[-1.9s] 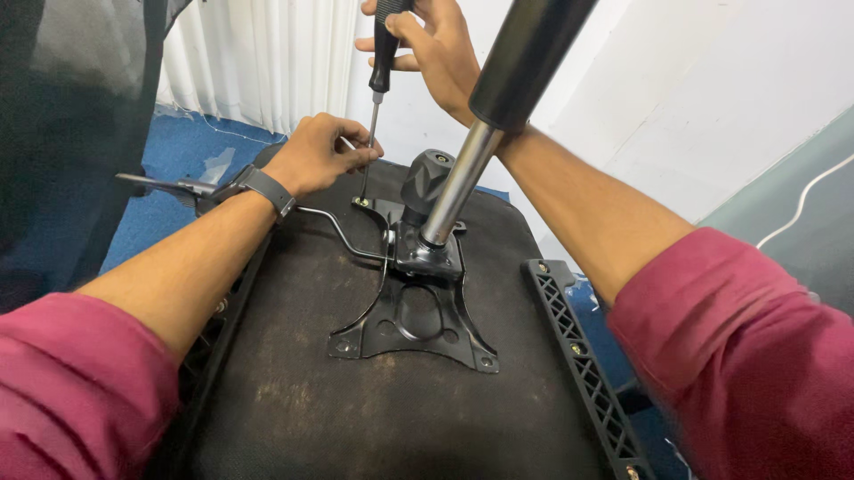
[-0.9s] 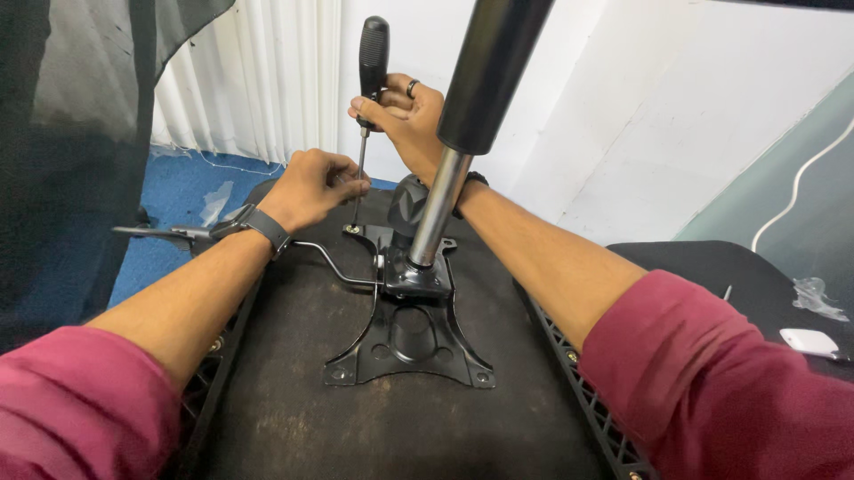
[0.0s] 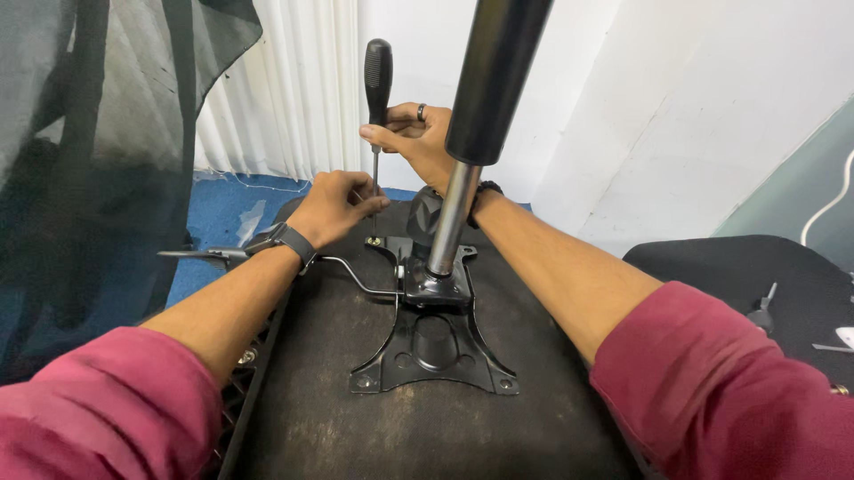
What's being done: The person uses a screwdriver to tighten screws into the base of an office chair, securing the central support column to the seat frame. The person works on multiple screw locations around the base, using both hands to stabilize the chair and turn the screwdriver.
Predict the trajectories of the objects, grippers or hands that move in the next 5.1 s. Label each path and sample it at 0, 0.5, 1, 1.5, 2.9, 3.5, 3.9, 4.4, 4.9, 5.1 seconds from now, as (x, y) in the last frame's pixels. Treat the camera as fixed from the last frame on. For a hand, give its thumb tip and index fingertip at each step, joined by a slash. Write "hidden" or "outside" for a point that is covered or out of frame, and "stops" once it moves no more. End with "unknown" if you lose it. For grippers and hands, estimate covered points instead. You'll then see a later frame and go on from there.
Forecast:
left hand: (387, 201)/(371, 206) (383, 198)/(377, 207) (381, 198)/(378, 204) (385, 201)/(371, 206) (378, 245)/(372, 237) (379, 245)/(368, 238) stops
right hand: (367, 133)/(374, 125) (367, 127)/(373, 130) (369, 125)/(367, 120) (373, 129)/(388, 85) (374, 76)/(374, 43) (386, 64)/(376, 35) (380, 73)/(379, 43) (376, 76)/(381, 48) (381, 61)/(367, 41) (373, 64)/(365, 41)

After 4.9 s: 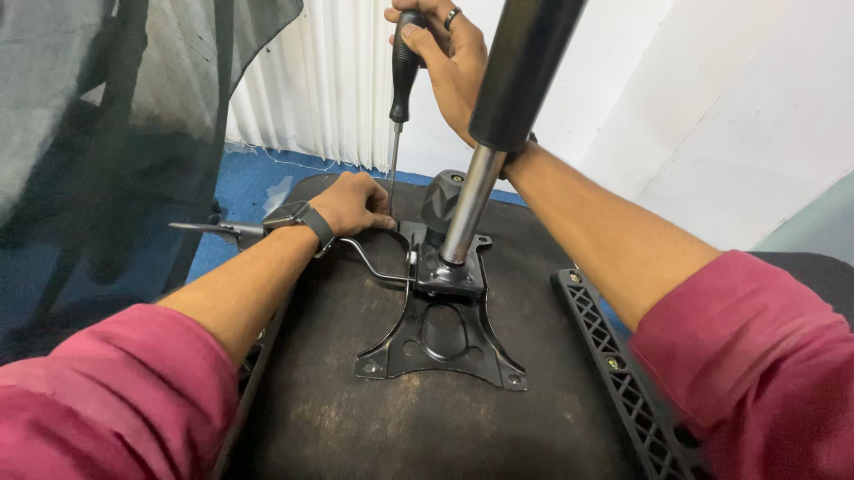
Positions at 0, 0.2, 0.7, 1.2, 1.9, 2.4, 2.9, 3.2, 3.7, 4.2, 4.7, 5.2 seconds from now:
long black-handled screwdriver: (399, 120) (399, 119) (400, 121) (405, 116) (405, 117) (399, 113) (387, 110) (384, 108) (387, 109) (395, 107) stops
right hand: (410, 31)/(396, 8) (401, 33)/(394, 7) (411, 31)/(396, 2) (402, 36)/outside (395, 37)/outside (390, 30)/(395, 3) (382, 16)/outside (368, 22)/outside (383, 14)/(367, 3) (408, 19)/outside (400, 19)/(387, 9) (395, 29)/(393, 9)

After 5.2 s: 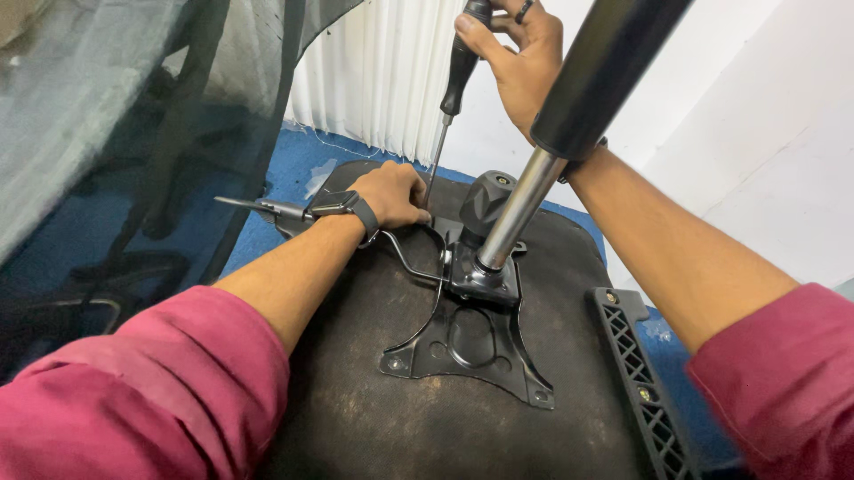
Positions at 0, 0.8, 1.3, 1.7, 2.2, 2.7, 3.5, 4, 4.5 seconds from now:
long black-handled screwdriver: (450, 111) (446, 112) (437, 106) (432, 104) (432, 98) stops
right hand: (462, 27)/(462, 6) (452, 34)/(460, 10) (439, 18)/outside (425, 9)/outside (421, 12)/outside (440, 5)/outside (453, 2)/outside (438, 13)/outside (456, 6)/outside

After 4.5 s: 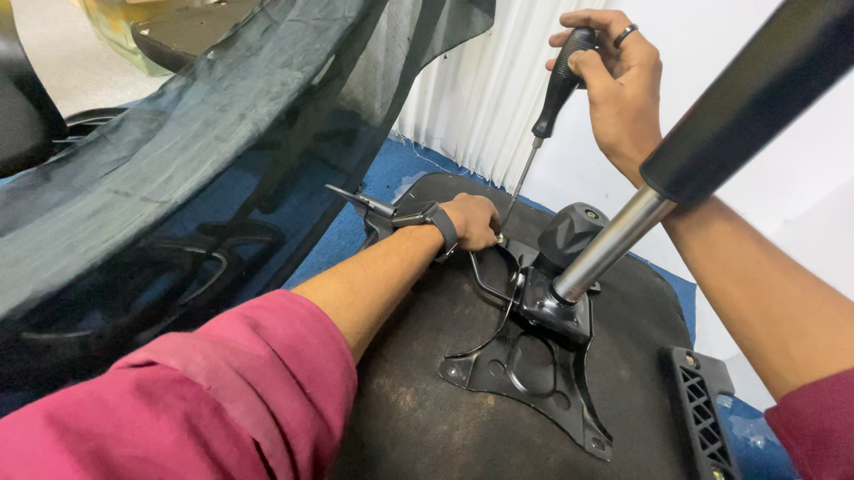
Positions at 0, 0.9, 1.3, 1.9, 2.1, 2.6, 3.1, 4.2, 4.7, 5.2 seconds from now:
long black-handled screwdriver: (540, 135) (544, 137) (542, 138) (543, 143) (538, 145) (537, 144) (546, 146) (551, 152) (555, 155) (558, 158)
right hand: (578, 57)/(563, 24) (578, 58)/(577, 22) (552, 63)/(567, 34) (561, 72)/(567, 52) (561, 74)/(563, 58) (561, 73)/(576, 59) (553, 91)/(582, 39) (568, 92)/(596, 50) (579, 92)/(601, 57) (584, 89)/(598, 62)

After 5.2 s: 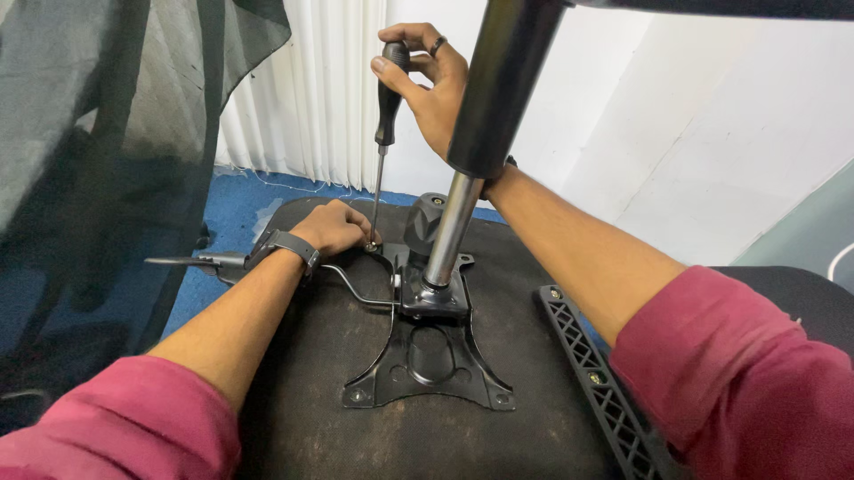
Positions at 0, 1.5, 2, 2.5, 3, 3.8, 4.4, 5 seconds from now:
long black-handled screwdriver: (384, 143) (361, 135) (339, 129) (338, 127) (346, 125) (361, 124) (377, 126) (383, 134)
brass screw: (371, 247) (385, 241) (383, 233) (379, 233) (378, 233) (380, 234) (375, 235) (373, 241)
left hand: (362, 240)/(375, 240) (372, 241)/(374, 230) (369, 235)/(370, 216) (362, 234)/(367, 219) (365, 235)/(366, 224) (364, 233)/(369, 224) (361, 236)/(367, 225) (367, 247)/(366, 232)
right hand: (378, 71)/(383, 41) (356, 55)/(349, 28) (316, 36)/(311, 24) (310, 37)/(308, 15) (340, 29)/(321, 22) (349, 37)/(340, 6) (366, 54)/(376, 1) (385, 63)/(385, 15)

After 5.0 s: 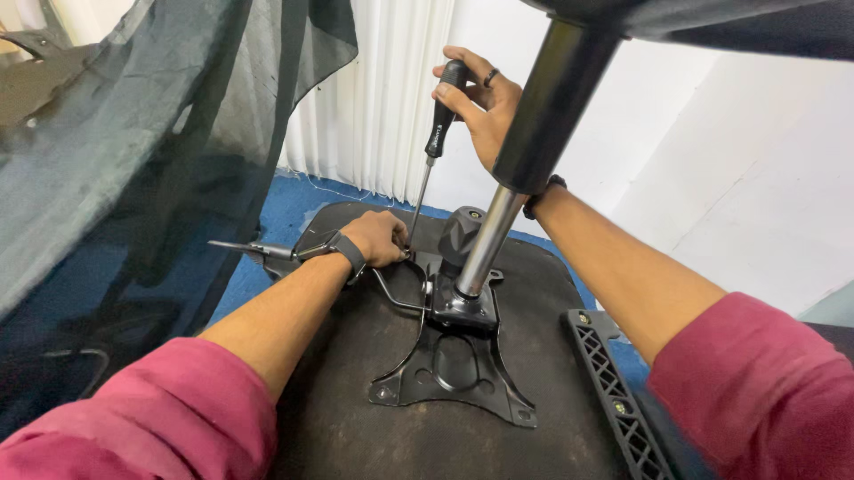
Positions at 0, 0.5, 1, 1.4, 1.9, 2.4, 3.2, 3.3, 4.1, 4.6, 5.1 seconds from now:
long black-handled screwdriver: (432, 155) (428, 157) (427, 157) (428, 154) (426, 158) (481, 135) (592, 382) (577, 389) (567, 413) (572, 416) (576, 413)
left hand: (401, 258)/(401, 244) (405, 257)/(400, 247) (409, 256)/(396, 245) (401, 250)/(389, 252) (412, 257)/(397, 247) (414, 252)/(399, 245) (414, 254)/(387, 239) (403, 257)/(400, 242) (413, 250)/(384, 245) (415, 245)/(372, 251) (401, 256)/(392, 248)
right hand: (442, 92)/(446, 51) (427, 97)/(437, 58) (423, 89)/(422, 61) (436, 79)/(430, 51) (438, 84)/(433, 50) (507, 77)/(527, 43) (564, 280)/(570, 273) (551, 298)/(562, 292) (509, 337)/(536, 311) (528, 341)/(555, 321) (535, 346)/(559, 333)

